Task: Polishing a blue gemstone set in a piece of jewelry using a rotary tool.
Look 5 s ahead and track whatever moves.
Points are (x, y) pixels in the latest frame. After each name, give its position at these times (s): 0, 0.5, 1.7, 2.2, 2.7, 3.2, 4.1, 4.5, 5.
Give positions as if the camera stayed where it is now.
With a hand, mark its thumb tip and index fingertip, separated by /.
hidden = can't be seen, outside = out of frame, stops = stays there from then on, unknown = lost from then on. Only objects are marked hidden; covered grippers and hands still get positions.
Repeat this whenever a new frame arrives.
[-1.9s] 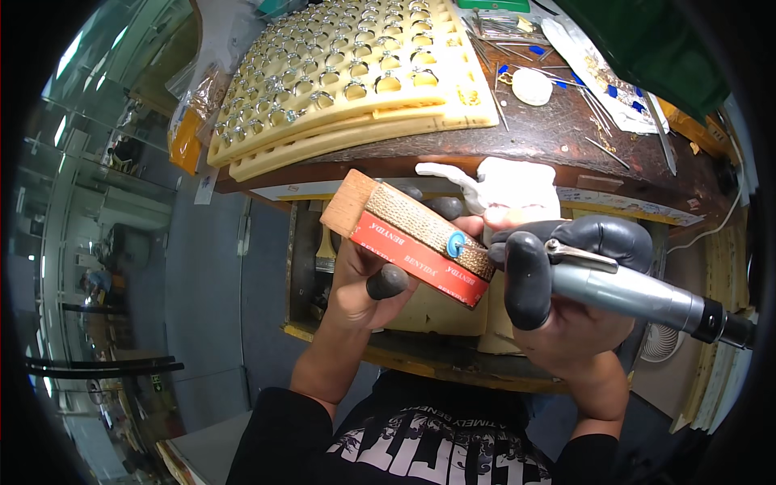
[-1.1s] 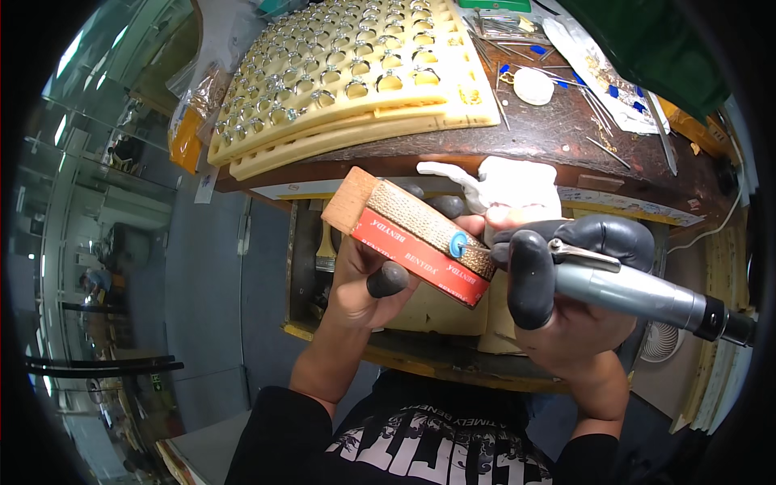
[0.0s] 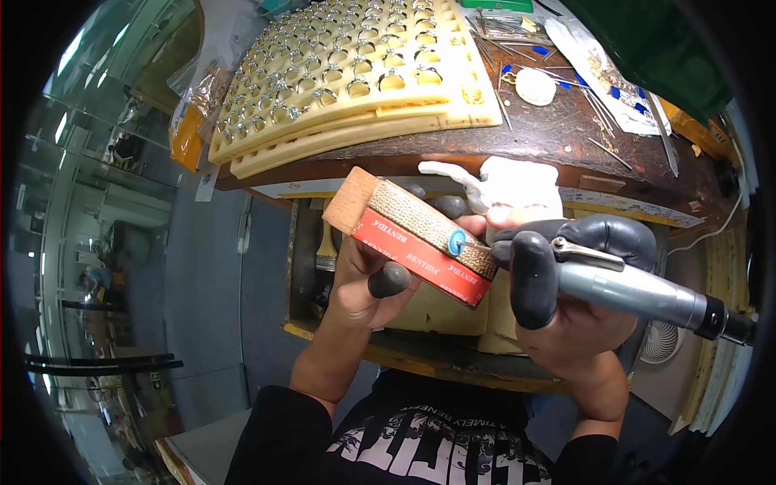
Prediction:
right hand: (508, 248)/(525, 239) (508, 246)/(513, 252) (493, 288)/(499, 239) (496, 285)/(504, 242) (495, 279)/(500, 247) (493, 285)/(492, 257) (495, 275)/(504, 245) (507, 256)/(522, 252) (489, 275)/(498, 247)

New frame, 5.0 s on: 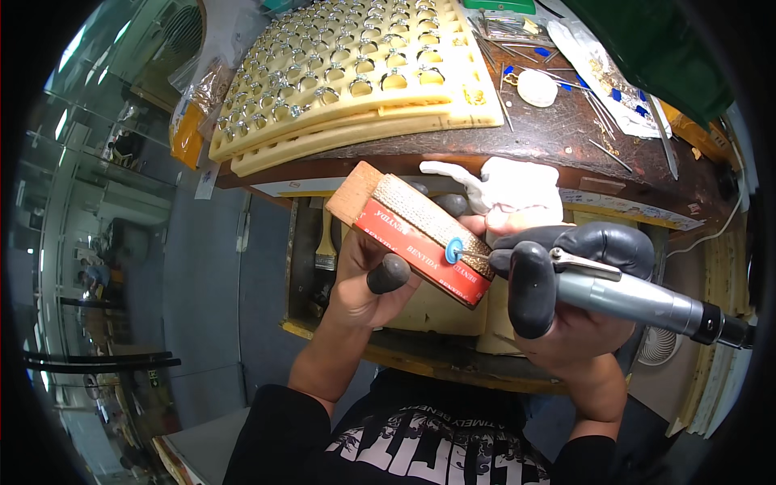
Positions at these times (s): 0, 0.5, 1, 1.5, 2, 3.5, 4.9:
right hand: (491, 275)/(500, 248) (489, 280)/(498, 247) (508, 259)/(533, 236) (502, 273)/(508, 236) (500, 276)/(506, 240) (504, 281)/(511, 243) (491, 276)/(497, 242)

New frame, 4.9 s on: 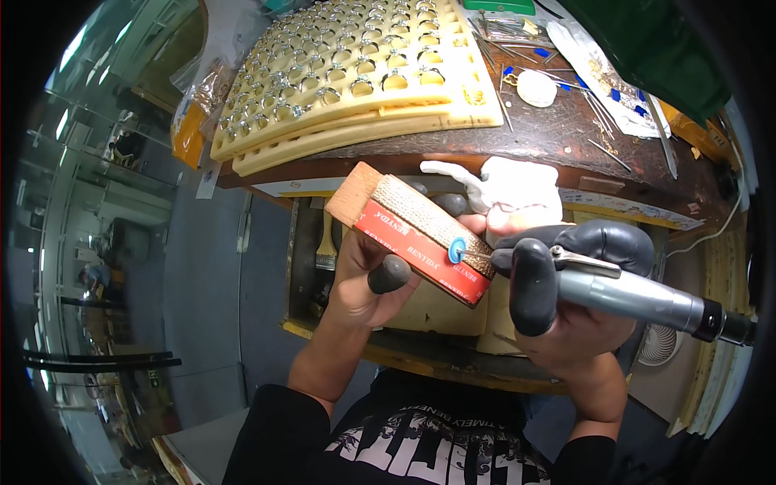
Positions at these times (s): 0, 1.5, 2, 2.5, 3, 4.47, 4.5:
right hand: (491, 275)/(497, 240) (506, 256)/(522, 238) (509, 250)/(529, 242) (504, 265)/(510, 237) (503, 263)/(509, 236) (510, 245)/(530, 240) (513, 245)/(531, 240)

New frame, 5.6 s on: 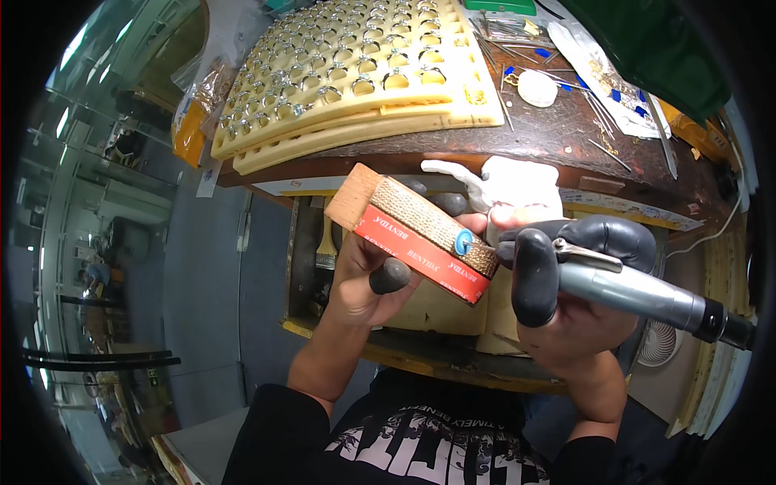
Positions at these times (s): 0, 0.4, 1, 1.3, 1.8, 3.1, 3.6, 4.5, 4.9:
right hand: (511, 245)/(528, 236) (509, 244)/(534, 237) (515, 241)/(519, 241) (516, 242)/(513, 239) (513, 242)/(523, 233) (506, 250)/(511, 234) (521, 239)/(538, 233) (510, 243)/(537, 233) (510, 247)/(531, 238)

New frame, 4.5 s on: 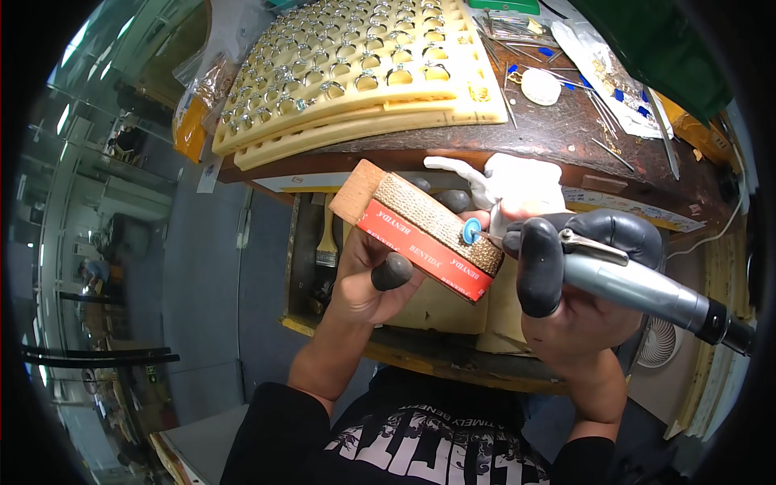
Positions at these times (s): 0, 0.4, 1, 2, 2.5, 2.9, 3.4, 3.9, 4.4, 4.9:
right hand: (515, 240)/(542, 231) (515, 244)/(536, 236) (513, 246)/(550, 230) (512, 248)/(545, 232) (518, 243)/(537, 236) (516, 247)/(541, 231) (510, 251)/(533, 238) (515, 265)/(520, 236) (513, 250)/(542, 235) (515, 249)/(540, 237)

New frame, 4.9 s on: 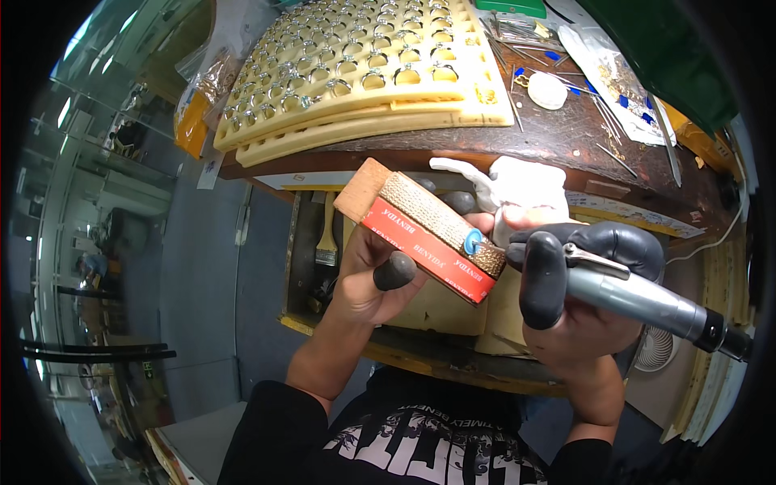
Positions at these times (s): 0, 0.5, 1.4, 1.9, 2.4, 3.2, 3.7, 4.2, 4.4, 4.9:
abrasive block with red label and textured metal strip: (418, 230) (419, 231) (419, 232) (420, 232) (420, 231) (414, 232) (427, 204) stops
silver rotary handpiece with blue polishing wheel: (622, 296) (622, 297) (623, 297) (627, 297) (622, 301) (649, 275) (651, 240) (652, 258) (655, 252) (642, 250)
left hand: (403, 261)/(436, 181) (402, 262)/(434, 184) (398, 259)/(430, 186) (402, 260)/(434, 186) (402, 260)/(435, 183) (422, 288)/(407, 186) (436, 263)/(419, 163) stops
right hand: (518, 252)/(543, 241) (516, 249)/(542, 243) (519, 257)/(531, 234) (522, 254)/(563, 239) (520, 255)/(559, 238) (555, 236)/(568, 215) (545, 192)/(578, 191) (542, 206)/(549, 220) (556, 195)/(562, 212) (533, 212)/(539, 217)

